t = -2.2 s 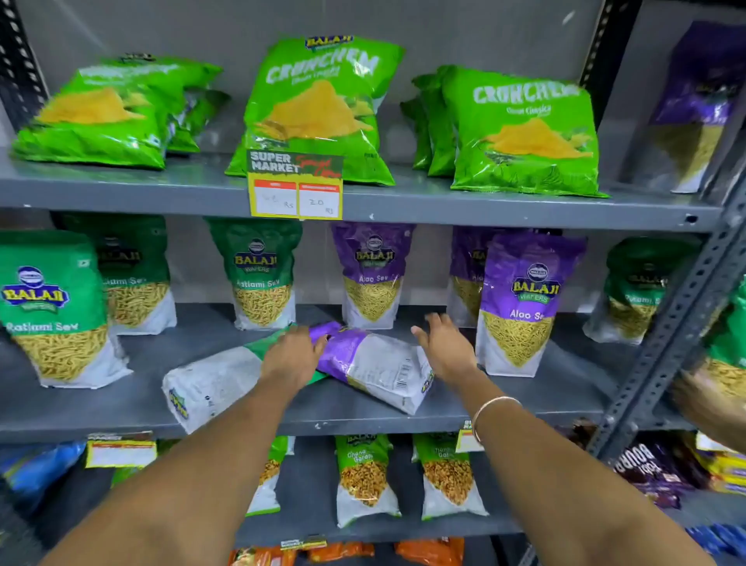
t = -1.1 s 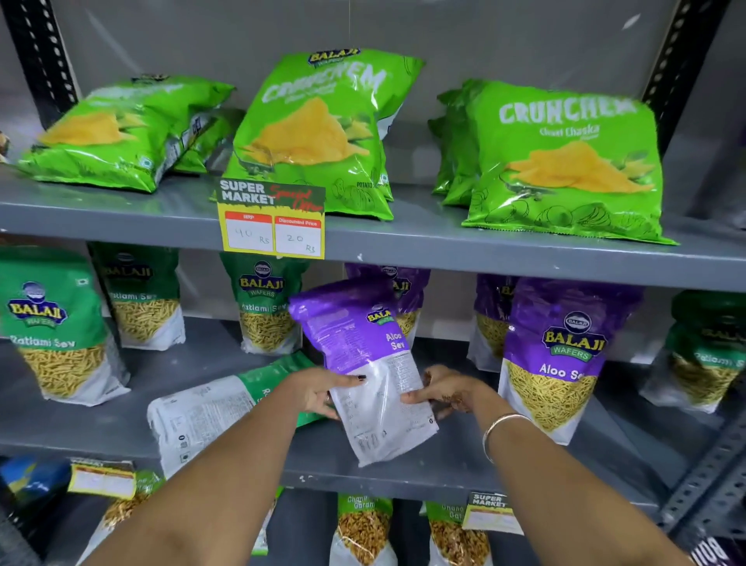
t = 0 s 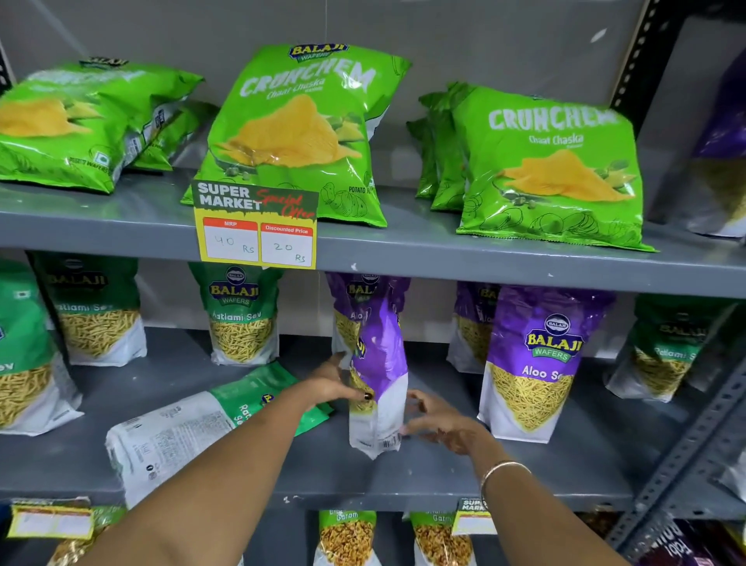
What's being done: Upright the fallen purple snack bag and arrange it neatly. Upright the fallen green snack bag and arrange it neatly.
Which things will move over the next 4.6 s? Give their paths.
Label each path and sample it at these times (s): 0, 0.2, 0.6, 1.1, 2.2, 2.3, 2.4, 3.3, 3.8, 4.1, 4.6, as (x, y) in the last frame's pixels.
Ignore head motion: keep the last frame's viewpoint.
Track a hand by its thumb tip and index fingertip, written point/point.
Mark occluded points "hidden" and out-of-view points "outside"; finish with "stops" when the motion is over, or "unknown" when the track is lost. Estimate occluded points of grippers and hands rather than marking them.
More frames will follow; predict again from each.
purple Aloo Sev snack bag: (378, 365) (385, 368) (390, 361) (386, 357) (403, 360) stops
green Ratlami Sev snack bag: (204, 428) (204, 428) (204, 428) (204, 428) (209, 392) (215, 372) (211, 356) (201, 358) (206, 355) (219, 351) (213, 351)
left hand: (364, 399)/(347, 357) (383, 402)/(353, 352) (366, 404)/(346, 375) (368, 411)/(347, 386) (170, 413)/(177, 400) (171, 402)/(185, 379) (174, 397)/(187, 365) (171, 408)/(185, 348) (179, 402)/(197, 361) (189, 389)/(192, 358) (199, 389)/(185, 363)
right hand: (398, 432)/(396, 399) (375, 439)/(383, 401) (404, 420)/(408, 391) (397, 412)/(392, 391) (225, 394)/(236, 391) (220, 375)/(250, 368) (221, 365)/(255, 350) (212, 413)/(230, 376) (208, 412)/(244, 390) (246, 397)/(258, 389) (230, 391)/(251, 375)

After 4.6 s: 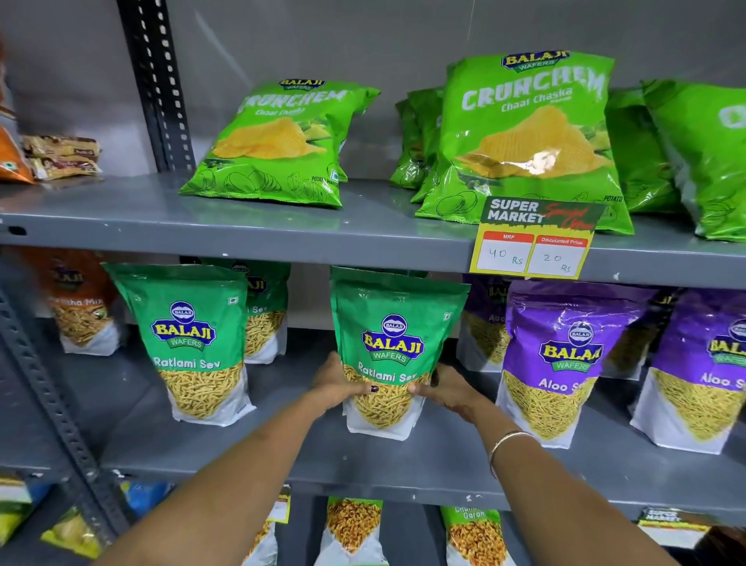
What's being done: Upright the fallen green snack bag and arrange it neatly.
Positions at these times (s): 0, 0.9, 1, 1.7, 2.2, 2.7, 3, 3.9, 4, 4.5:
green Ratlami Sev snack bag: (389, 354) (386, 353) (386, 353) (386, 353) (386, 353) (386, 353) (388, 352) (392, 385) stops
green Ratlami Sev snack bag: (191, 342) (211, 342) (214, 343) (194, 371) (196, 373) (170, 373) stops
left hand: (371, 389)/(347, 363) (179, 398)/(165, 372) (185, 402)/(178, 378) (159, 440)/(151, 411) (157, 447)/(159, 425) (300, 437)/(298, 430) (366, 416)/(351, 391) (365, 446)/(346, 431) (364, 445)/(346, 431) (361, 458)/(343, 446)
right hand: (402, 392)/(407, 376) (200, 402)/(237, 371) (190, 407)/(227, 374) (177, 438)/(223, 396) (179, 439)/(237, 404) (385, 424)/(413, 419) (398, 413)/(405, 383) (402, 445)/(421, 406) (402, 445)/(422, 406) (409, 445)/(427, 408)

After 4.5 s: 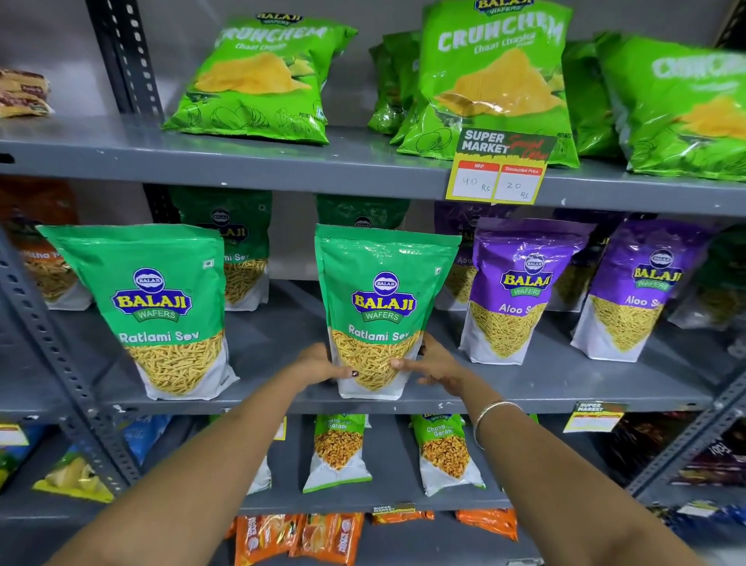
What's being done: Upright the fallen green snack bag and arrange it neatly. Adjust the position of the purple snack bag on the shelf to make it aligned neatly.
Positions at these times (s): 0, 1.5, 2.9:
purple Aloo Sev snack bag: (516, 292) (525, 316) (525, 317)
green Ratlami Sev snack bag: (379, 312) (353, 317) (353, 317)
purple Aloo Sev snack bag: (636, 291) (636, 291) (660, 313)
left hand: (349, 377)/(333, 370) (516, 375)/(484, 355) (635, 364)/(618, 351)
right hand: (392, 361)/(406, 335) (537, 377)/(531, 352) (667, 363)/(650, 342)

